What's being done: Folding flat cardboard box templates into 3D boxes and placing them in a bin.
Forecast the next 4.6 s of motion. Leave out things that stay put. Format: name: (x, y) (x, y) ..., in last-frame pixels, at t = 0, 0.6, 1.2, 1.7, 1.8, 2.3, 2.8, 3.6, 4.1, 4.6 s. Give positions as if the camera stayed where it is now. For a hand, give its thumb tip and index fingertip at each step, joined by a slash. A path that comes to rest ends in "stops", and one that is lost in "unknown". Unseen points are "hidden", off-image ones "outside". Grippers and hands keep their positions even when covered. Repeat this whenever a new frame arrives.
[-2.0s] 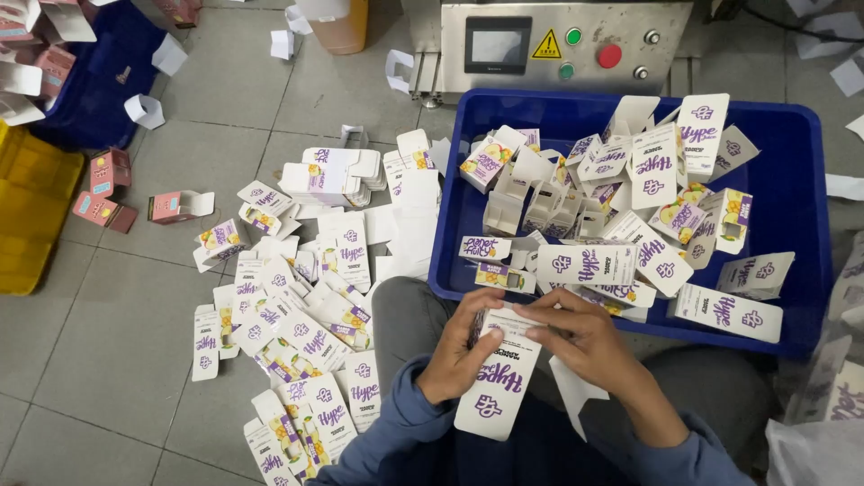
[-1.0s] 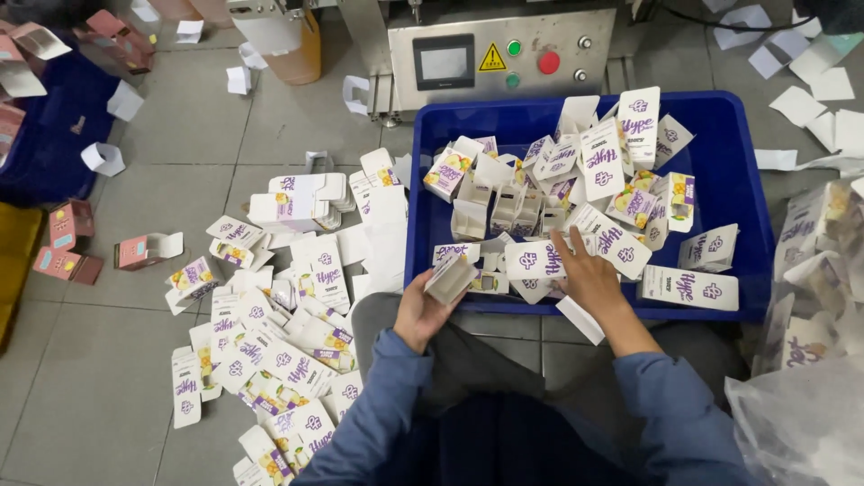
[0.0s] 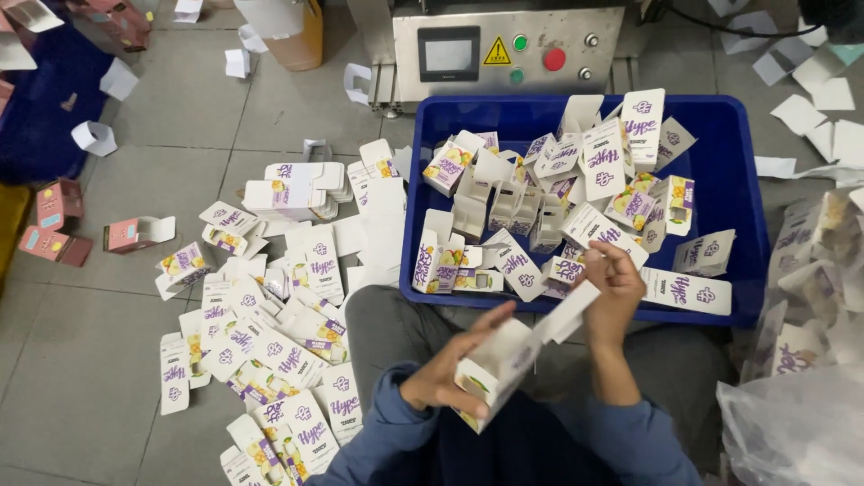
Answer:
white and purple Hype juice box: (494, 371) (531, 372) (487, 361) (477, 361) (477, 369) (493, 300) (480, 290) (479, 289) (480, 273) (478, 272)
white cardboard insert: (567, 313) (508, 326) (499, 299) (539, 303) (550, 279) (564, 327) (631, 304) (493, 310) hidden hidden
left hand: (480, 413)/(519, 338) (529, 389)/(516, 313) (496, 425)/(506, 329) (448, 419)/(497, 315) (443, 418)/(504, 311) (502, 310)/(450, 291) (489, 308)/(468, 273) (482, 306)/(462, 275) (475, 297)/(461, 264) (478, 282)/(459, 261)
right hand: (590, 254)/(591, 244) (577, 282)/(527, 290) (536, 291)/(501, 269) (544, 341)/(512, 279) (553, 292)/(537, 248) (536, 312)/(552, 301) (616, 320)/(634, 239) (495, 337)/(502, 320) (492, 305)/(484, 276) (483, 287)/(476, 273)

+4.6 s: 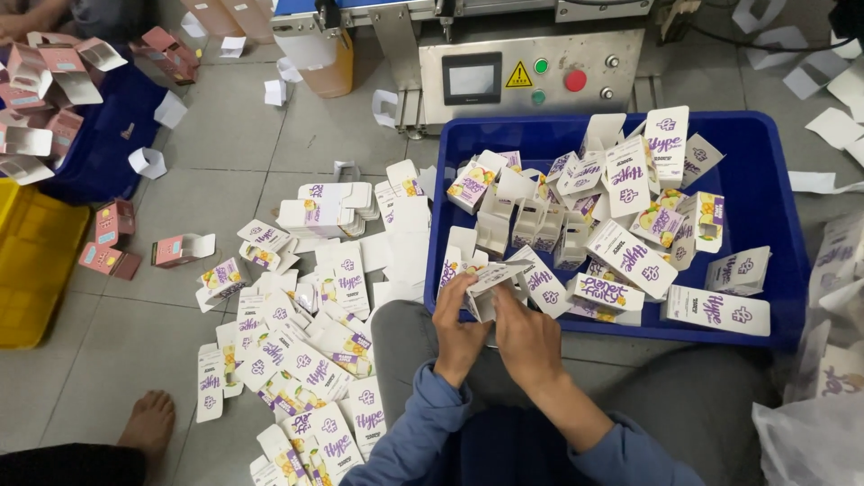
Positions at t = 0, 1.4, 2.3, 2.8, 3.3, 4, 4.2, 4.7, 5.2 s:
white and purple Hype juice box: (497, 289) (588, 206) (568, 136) stops
white and purple Hype juice box: (452, 265) (452, 265) (452, 265) (452, 265) (452, 265) (452, 265) (470, 291) (487, 277) (485, 288)
white cardboard insert: hidden hidden (401, 267) (398, 260) (387, 262) (574, 312) (570, 318) (575, 325) hidden
left hand: (496, 298)/(477, 276) (472, 300)/(442, 263) (443, 272)/(437, 251) (428, 288)/(399, 252) (414, 278)/(377, 260) (470, 325)/(463, 291) (461, 306)/(468, 270) (480, 305)/(468, 271) (488, 313)/(478, 282)
right hand: (501, 303)/(494, 289) (611, 225)/(623, 215) (513, 301)/(513, 287) (511, 300)/(512, 289) (526, 293)/(525, 282) (580, 315)/(570, 312) (570, 322)/(579, 300) (580, 328)/(584, 309) (495, 310)/(495, 298)

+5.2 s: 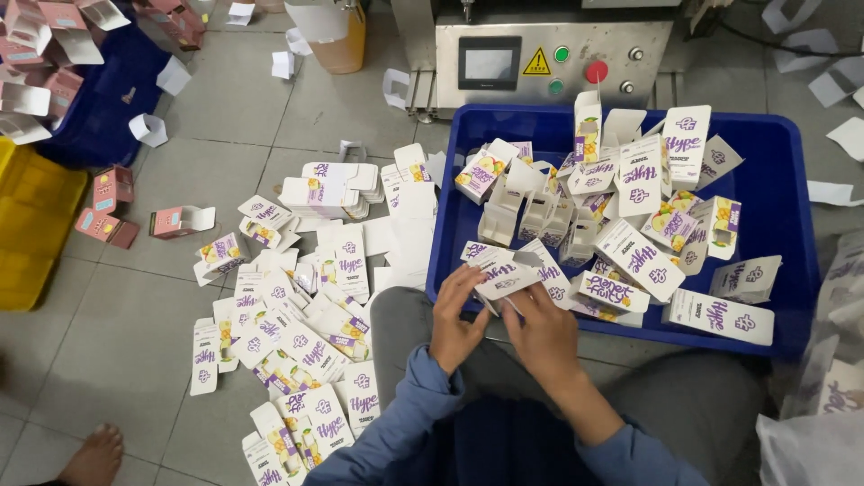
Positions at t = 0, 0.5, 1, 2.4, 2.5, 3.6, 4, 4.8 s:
white and purple Hype juice box: (506, 281) (493, 277) (494, 273) (497, 272) (496, 272) (481, 270) (489, 293) (473, 286)
left hand: (493, 303)/(486, 272) (489, 302)/(478, 270) (487, 295)/(474, 262) (482, 299)/(468, 258) (486, 301)/(471, 260) (474, 295)/(448, 252) (488, 317)/(456, 266) (514, 327)/(444, 268)
right hand: (501, 302)/(502, 289) (509, 286)/(507, 299) (501, 287)/(494, 288) (502, 290)/(504, 278) (494, 285)/(503, 288) (522, 284)/(517, 261) (515, 328)/(518, 260) (489, 317)/(518, 282)

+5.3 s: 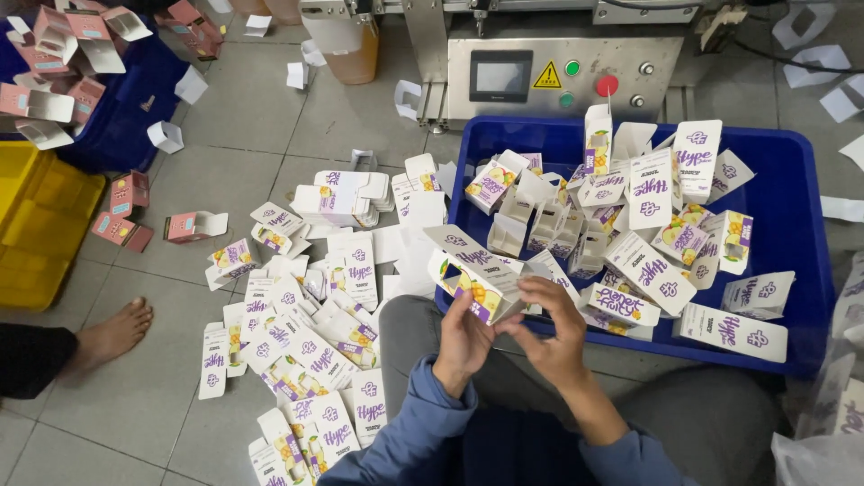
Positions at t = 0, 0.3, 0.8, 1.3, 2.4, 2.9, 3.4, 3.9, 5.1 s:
white and purple Hype juice box: (478, 277) (479, 278) (477, 285) (463, 290) (471, 290) (501, 284) (501, 284) (486, 301) (595, 118)
left hand: (462, 288)/(495, 281) (467, 295)/(498, 278) (477, 309)/(493, 279) (470, 318)/(478, 284) (459, 320)/(479, 275) (472, 284)/(507, 282) (471, 282)/(511, 281) (510, 318)/(465, 264) (383, 265)/(374, 257)
right hand: (501, 317)/(521, 295) (511, 309)/(522, 304) (517, 311)/(525, 302) (505, 331)/(515, 303) (516, 344)/(555, 287) (492, 332)/(502, 305) (497, 337)/(503, 311) (512, 339)/(526, 281) (534, 293)/(540, 294)

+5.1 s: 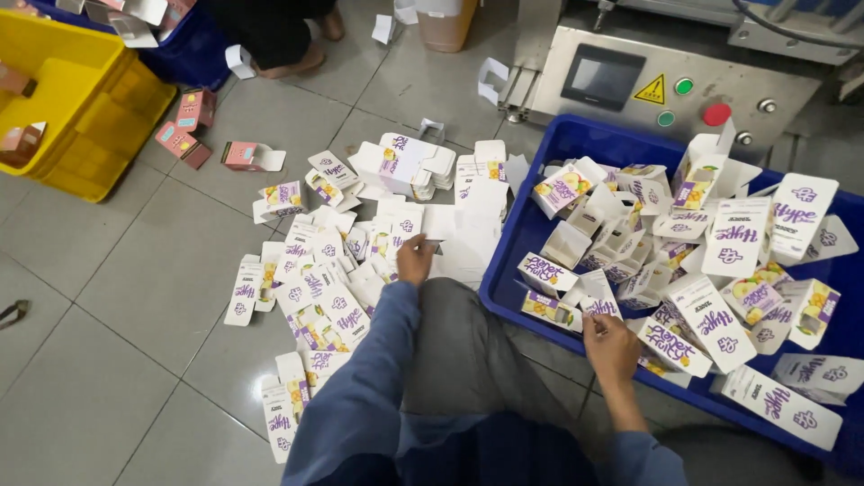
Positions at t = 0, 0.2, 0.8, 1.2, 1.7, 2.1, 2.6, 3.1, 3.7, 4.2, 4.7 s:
white and purple Hype juice box: (396, 236) (397, 231) (398, 228) (376, 191) (532, 289) (535, 304) (576, 341) (579, 352) (584, 367) (584, 366) (594, 363)
left hand: (433, 245)/(425, 234) (430, 239)/(417, 220) (420, 252)/(366, 226) (396, 209)/(379, 206) (535, 296)/(501, 250) (504, 271)/(536, 282) (520, 281)/(573, 304) (575, 360)/(576, 324) (597, 363)/(582, 330) (592, 377)/(564, 283) (597, 394)/(578, 296)
right hand: (585, 318)/(591, 321) (593, 320)/(599, 322) (590, 316)/(592, 317) (586, 314)/(589, 312) (545, 314)/(561, 286) (600, 334)/(611, 333) (565, 366)/(567, 327) (621, 310)/(620, 302) (600, 337)/(598, 336) (611, 329)/(619, 313) (618, 324)/(617, 312)

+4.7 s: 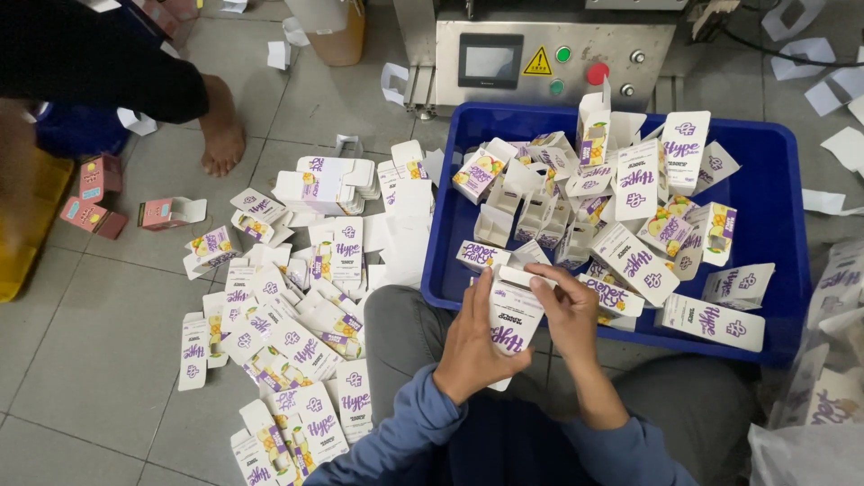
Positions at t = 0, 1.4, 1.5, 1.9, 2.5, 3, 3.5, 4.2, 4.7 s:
white and purple Hype juice box: (510, 320) (463, 324) (439, 325) (414, 301) (555, 285) (541, 286) (554, 283) (542, 242) (542, 242)
white cardboard insert: hidden hidden hidden hidden (403, 253) (402, 241) (394, 247) (501, 270) (523, 278)
left hand: (529, 347)/(488, 263) (476, 343)/(431, 278) (463, 331)/(412, 279) (393, 293)/(419, 291) (398, 246)/(389, 230) (410, 251)/(394, 233) (383, 252)/(375, 246) (478, 274)/(473, 268) (524, 310)/(519, 290)
right hand: (534, 279)/(531, 268) (463, 304)/(449, 283) (457, 284)/(453, 250) (414, 352)/(395, 279) (565, 288)/(570, 276) (552, 292)/(554, 276) (567, 279)/(566, 259) (509, 286)/(511, 270) (532, 290)/(534, 272)

